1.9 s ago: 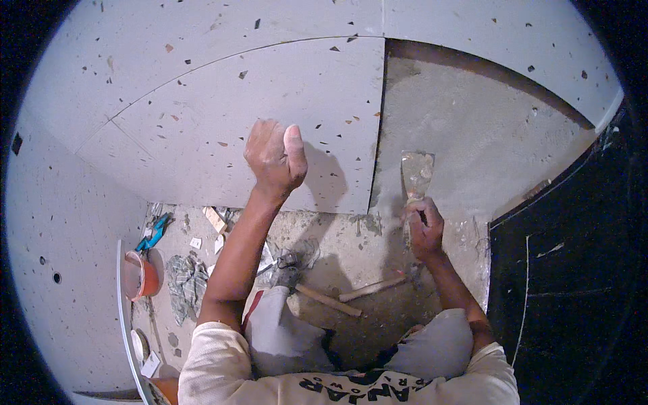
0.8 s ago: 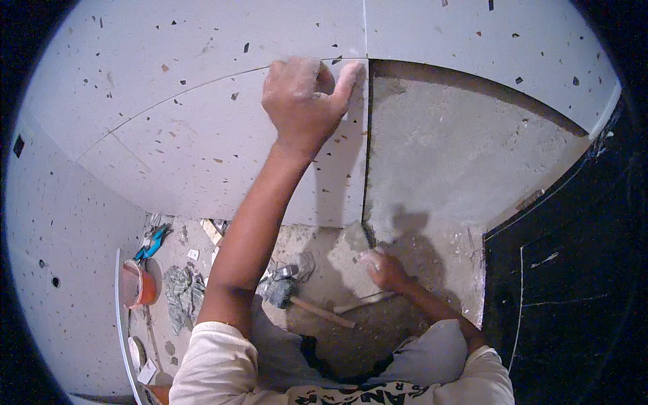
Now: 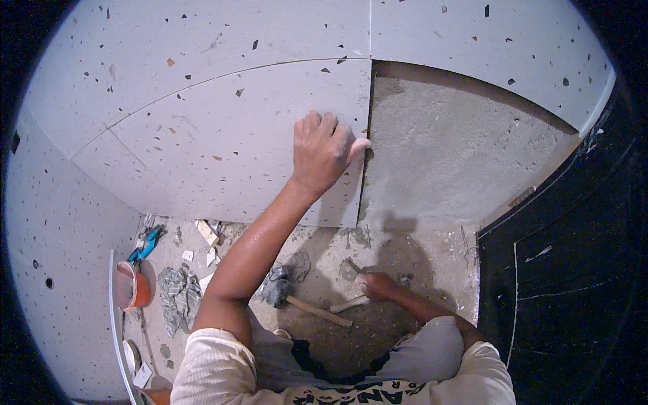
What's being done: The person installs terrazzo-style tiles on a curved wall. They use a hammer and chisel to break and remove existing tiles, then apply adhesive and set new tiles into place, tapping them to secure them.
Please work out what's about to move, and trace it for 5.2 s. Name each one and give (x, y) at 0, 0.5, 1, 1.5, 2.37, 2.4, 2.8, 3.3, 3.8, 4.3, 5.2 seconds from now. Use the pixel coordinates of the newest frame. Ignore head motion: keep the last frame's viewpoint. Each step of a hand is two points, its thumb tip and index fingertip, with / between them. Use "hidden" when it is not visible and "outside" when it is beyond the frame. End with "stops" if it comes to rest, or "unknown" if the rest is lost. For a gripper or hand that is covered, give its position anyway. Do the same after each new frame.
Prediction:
metal putty knife: (353, 272) (354, 271) (363, 225) (372, 146) (364, 143) (365, 147) (371, 142) (379, 154) (374, 160) (375, 188) (396, 244)
left hand: (366, 145)/(341, 140) (365, 110)/(333, 110) (325, 53)/(299, 73) (317, 55)/(301, 75) (303, 54)/(292, 76) (304, 53)/(293, 75) (307, 57)/(295, 76) (305, 61)/(294, 79) (302, 61)/(292, 78) (298, 56)/(290, 77) (302, 55)/(289, 77)
right hand: (361, 287)/(358, 283) (363, 288)/(361, 283) (373, 247)/(372, 240) (378, 174)/(378, 168) (368, 173)/(368, 164) (369, 173)/(369, 164) (376, 169)/(376, 161) (378, 187)/(380, 180) (372, 190)/(375, 185) (376, 214)/(377, 209) (393, 264)/(401, 247)

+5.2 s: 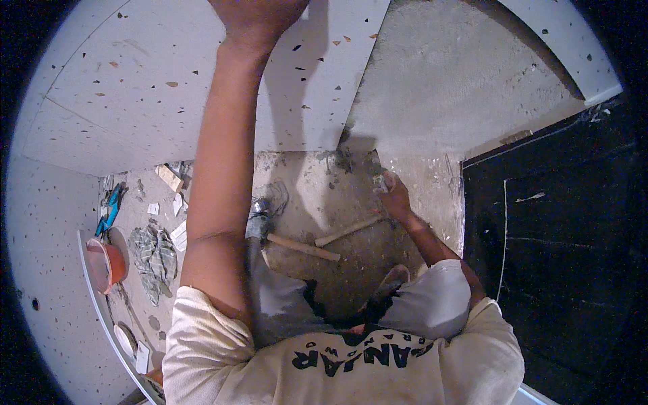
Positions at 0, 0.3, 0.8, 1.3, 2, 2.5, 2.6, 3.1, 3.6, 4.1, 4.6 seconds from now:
metal putty knife: (377, 168) (384, 168) (506, 144) (468, 135) (491, 126) (454, 138) (438, 144) (366, 191) stops
right hand: (375, 189)/(382, 171) (385, 188)/(388, 175) (481, 155)/(499, 153) (456, 151)/(466, 148) (484, 146)/(491, 146) (439, 156)/(448, 152) (425, 165)/(433, 161) (371, 209)/(378, 197) (373, 209)/(384, 195) stops

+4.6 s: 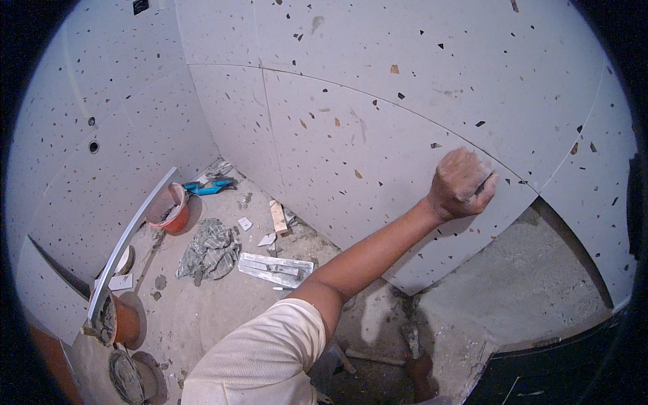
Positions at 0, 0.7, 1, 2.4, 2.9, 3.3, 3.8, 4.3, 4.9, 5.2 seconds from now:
metal putty knife: (412, 340) (413, 340) (413, 340) (412, 339) (412, 339) (414, 344) (404, 350) (415, 369) stops
left hand: (490, 175)/(485, 174) (491, 174)/(484, 176) (490, 176)/(481, 178) (491, 177)/(484, 178) (489, 176)/(483, 176) (492, 176)/(481, 178) (482, 168)/(483, 166) (479, 166)/(481, 162) (594, 110)/(594, 96) (587, 115)/(586, 98)
right hand: (404, 355)/(423, 350) (404, 354)/(424, 351) (404, 354)/(425, 351) (405, 354)/(423, 350) (405, 354)/(421, 349) (403, 357)/(418, 353) (397, 359)/(409, 352) (404, 356)/(413, 349) (445, 385)/(448, 384) outside

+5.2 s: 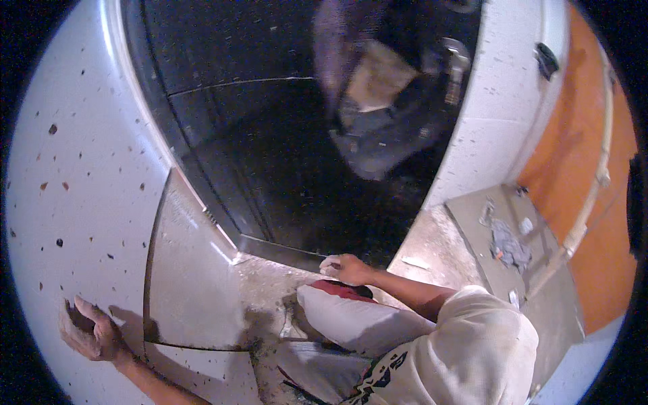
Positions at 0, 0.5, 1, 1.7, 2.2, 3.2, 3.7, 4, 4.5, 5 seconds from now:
black door: (294, 132) (293, 112) (283, 95) (274, 70) (248, 71) (309, 115) (335, 164) (340, 177) (320, 173) (331, 134)
left hand: (72, 300)/(63, 302) (74, 288)/(64, 287) (77, 289)/(68, 289) (78, 287)/(68, 287) (78, 287)/(68, 285) (80, 288)/(70, 289) (83, 289)/(72, 287) (83, 289)/(73, 287) (85, 289)/(75, 287) (77, 286)/(71, 290)
right hand: (325, 271)/(323, 268) (424, 180)/(429, 167) (405, 201)/(417, 190) (384, 250)/(406, 232) (381, 271)/(406, 247) (399, 264)/(402, 243) (413, 250)/(410, 226) (415, 241)/(418, 217) (422, 201)/(427, 188) (415, 196)/(430, 185)

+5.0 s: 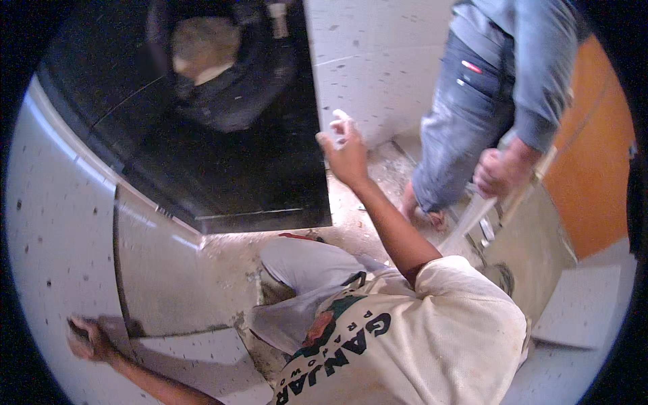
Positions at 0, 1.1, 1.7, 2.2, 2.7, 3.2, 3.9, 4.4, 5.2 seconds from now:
large terrazzo tile: (476, 218) (470, 176) (489, 162) (375, 88) (260, 150) (130, 260) (222, 184) (264, 225) (222, 200)
left hand: (73, 316)/(71, 322) (407, 210)/(399, 190) (384, 196)/(374, 185) (265, 166)/(255, 159) (115, 143)/(122, 149) (139, 100)/(122, 105) (256, 91)/(225, 88) (315, 78)/(284, 49) (219, 257)/(204, 266)
right hand: (321, 138)/(339, 123) (537, 156)/(532, 155) (548, 154)/(546, 147) (537, 141)/(538, 128) (467, 139)/(485, 126) (440, 178)/(420, 177) (405, 212)/(409, 216) (341, 66)/(330, 40) (412, 28)/(417, 30)

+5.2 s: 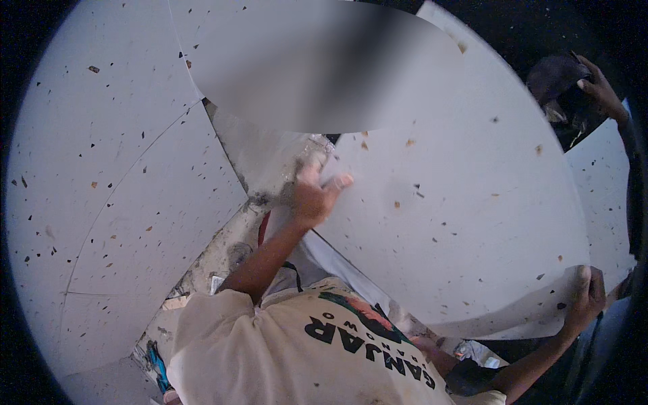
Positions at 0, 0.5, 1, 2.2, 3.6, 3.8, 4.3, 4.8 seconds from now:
large terrazzo tile: (451, 187) (346, 120) (187, 128) (268, 99) (268, 107) (270, 107) (266, 108) (274, 99)
left hand: (348, 176)/(328, 161) (196, 110)/(176, 107) (30, 167)/(31, 165) (162, 95)/(125, 98) (266, 68)/(250, 66) (268, 70)/(250, 67) (277, 67)/(263, 62) (290, 65)/(268, 58)
right hand: (586, 271)/(585, 274) (592, 193)/(583, 192) (548, 45)/(540, 34) (334, 77)/(331, 83) (320, 98)/(316, 102) (322, 99)/(317, 103) (324, 106)/(322, 105) (324, 106)/(323, 105)

